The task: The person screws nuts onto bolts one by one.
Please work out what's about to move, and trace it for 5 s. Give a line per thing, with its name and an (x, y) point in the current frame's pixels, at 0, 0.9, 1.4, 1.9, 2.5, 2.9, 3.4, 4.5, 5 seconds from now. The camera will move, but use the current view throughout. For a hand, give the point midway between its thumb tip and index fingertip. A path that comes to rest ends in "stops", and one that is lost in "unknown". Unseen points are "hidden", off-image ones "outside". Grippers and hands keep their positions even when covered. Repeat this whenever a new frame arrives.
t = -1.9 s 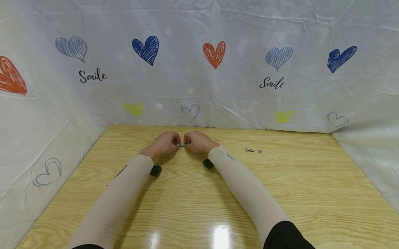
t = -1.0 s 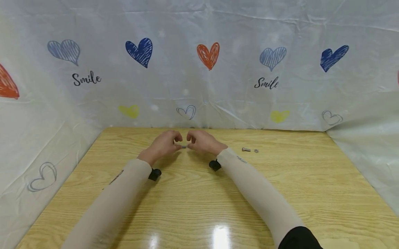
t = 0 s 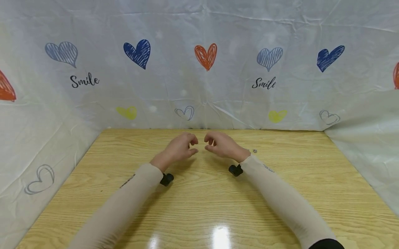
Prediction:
left hand: (186, 147) (205, 150) (213, 151) (218, 149) (221, 148) (225, 148) stops
right hand: (194, 144) (216, 147) (225, 149) (234, 150) (241, 148) stops

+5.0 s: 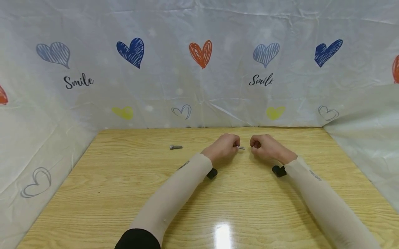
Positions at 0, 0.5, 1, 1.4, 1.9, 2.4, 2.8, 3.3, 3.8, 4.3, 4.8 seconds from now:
silver bolt: (240, 147) (234, 149) (230, 153) (226, 155) (219, 157) (216, 157) stops
small silver nut: (252, 146) (247, 147) (242, 150) (237, 152) (233, 155) (227, 156) (222, 156) (219, 156) stops
left hand: (225, 147) (221, 149) (216, 153) (212, 155) (206, 157) (203, 158) (199, 158) stops
right hand: (238, 147) (233, 147) (229, 149) (224, 151) (219, 154) (215, 155) (210, 156) (207, 157) stops

